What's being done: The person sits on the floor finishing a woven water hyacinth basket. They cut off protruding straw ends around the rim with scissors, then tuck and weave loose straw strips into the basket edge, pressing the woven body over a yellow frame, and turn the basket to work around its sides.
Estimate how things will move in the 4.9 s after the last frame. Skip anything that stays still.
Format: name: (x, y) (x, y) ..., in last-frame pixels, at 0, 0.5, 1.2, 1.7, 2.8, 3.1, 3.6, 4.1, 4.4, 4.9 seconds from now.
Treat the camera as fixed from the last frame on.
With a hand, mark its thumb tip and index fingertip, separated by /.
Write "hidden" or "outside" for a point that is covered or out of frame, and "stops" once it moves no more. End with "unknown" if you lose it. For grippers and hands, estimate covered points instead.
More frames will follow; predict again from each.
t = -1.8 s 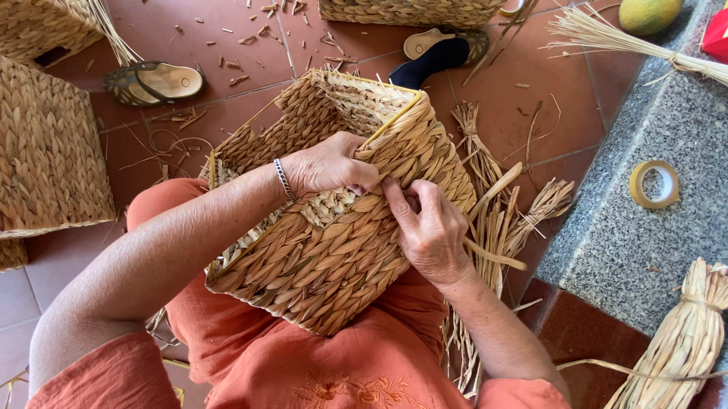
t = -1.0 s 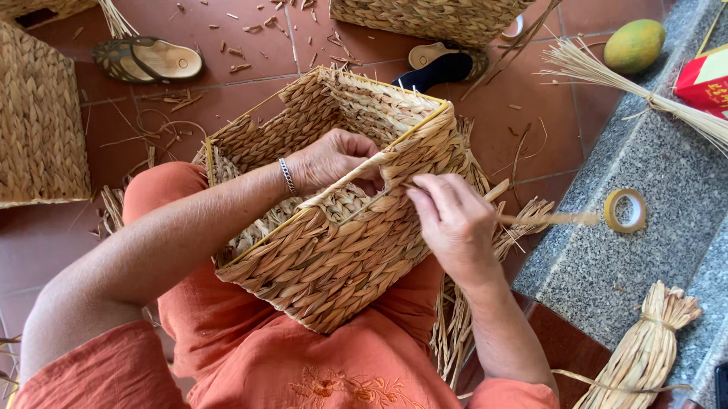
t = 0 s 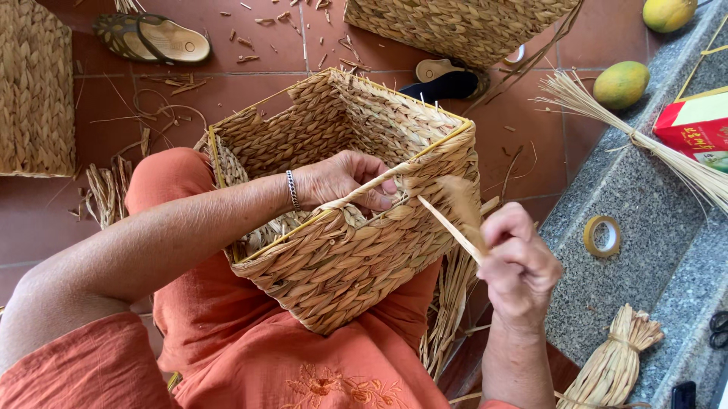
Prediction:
flat straw weaving strip: (461, 233) (400, 186) (409, 193) (408, 196) (401, 218) (403, 229) (397, 196) (391, 250) (383, 258) (390, 264)
left hand: (386, 204)/(389, 195) (385, 196)/(390, 162) (388, 178)/(396, 178) (386, 188)/(395, 187) (380, 195)/(389, 172) (388, 221)/(384, 197) (380, 218)/(368, 206) (377, 218)/(363, 207) (375, 215)/(363, 205) (378, 216)/(371, 198)
right hand: (482, 269)/(482, 269) (410, 193)/(428, 217) (417, 223)/(420, 215) (416, 220)/(407, 204) (420, 245)/(423, 247) (431, 258)/(422, 265) (392, 226)/(411, 235) (396, 300)/(411, 322) (387, 322)/(402, 336) (395, 317)/(390, 306)

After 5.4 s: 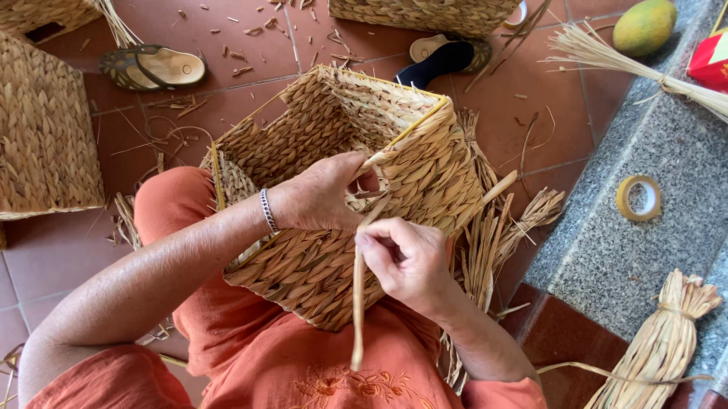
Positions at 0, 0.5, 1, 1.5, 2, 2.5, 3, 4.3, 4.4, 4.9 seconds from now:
flat straw weaving strip: (359, 278) (358, 138) (345, 179) (414, 170) (325, 121) (344, 150) (352, 173) (358, 177) stops
left hand: (373, 229)/(369, 189) (372, 193)/(367, 204) (363, 196)/(379, 179) (369, 175)/(369, 164) (331, 141)/(320, 106) (330, 136)/(331, 140) (365, 183)/(371, 171) (380, 192)/(387, 172) (378, 190)/(385, 174) (377, 197)/(389, 181)
right hand: (368, 238)/(370, 238) (392, 203)/(384, 186) (362, 224)/(380, 181) (373, 227)/(383, 185) (379, 231)/(391, 204) (370, 232)/(384, 205) (374, 236)/(386, 206) (379, 226)/(389, 210) (379, 226)/(391, 211) (382, 221)/(393, 211)

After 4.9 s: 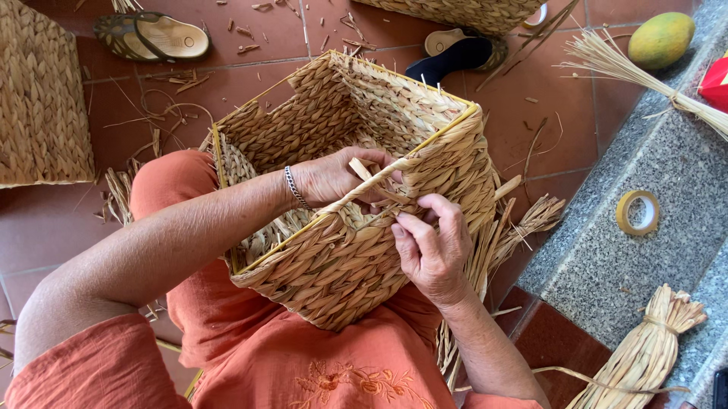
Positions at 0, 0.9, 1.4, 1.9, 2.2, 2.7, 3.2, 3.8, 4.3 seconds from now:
flat straw weaving strip: (366, 175) (435, 250) (413, 304) (396, 310) (322, 149) (355, 117) (357, 142) (421, 175) (340, 113)
left hand: (386, 196)/(398, 179) (361, 169)/(370, 160) (394, 288)/(417, 257) (389, 291)/(402, 259) (326, 152)/(330, 148) (365, 131)/(384, 133) (365, 200)/(386, 165) (386, 165)/(391, 161) (347, 134)/(337, 75)
right hand: (391, 222)/(404, 213) (483, 277)/(481, 288) (463, 347)/(459, 355) (403, 204)/(397, 191) (389, 219)/(389, 198) (386, 227)/(391, 196) (371, 225)/(390, 193) (384, 235)/(397, 213) (383, 234)/(398, 211)

